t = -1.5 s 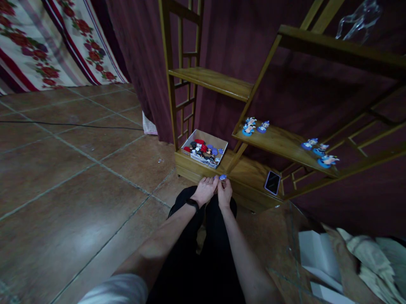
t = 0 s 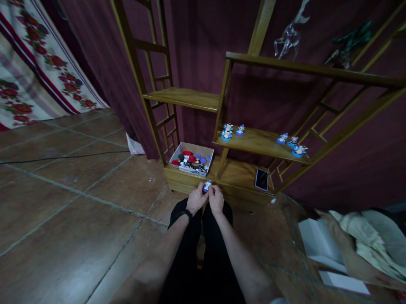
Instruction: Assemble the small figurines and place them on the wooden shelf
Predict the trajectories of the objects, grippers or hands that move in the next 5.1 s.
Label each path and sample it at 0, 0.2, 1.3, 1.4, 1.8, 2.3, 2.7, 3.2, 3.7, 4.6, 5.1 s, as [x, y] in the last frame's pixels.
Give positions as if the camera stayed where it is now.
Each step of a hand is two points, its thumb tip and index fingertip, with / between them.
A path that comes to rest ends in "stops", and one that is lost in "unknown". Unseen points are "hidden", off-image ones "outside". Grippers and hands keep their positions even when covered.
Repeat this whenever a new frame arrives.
left hand: [210, 191]/[207, 187] [209, 190]/[207, 186] [209, 191]/[206, 187] [209, 192]/[207, 186] [208, 193]/[207, 187] [207, 193]/[208, 183] [207, 191]/[208, 184] [203, 187]/[204, 187] stops

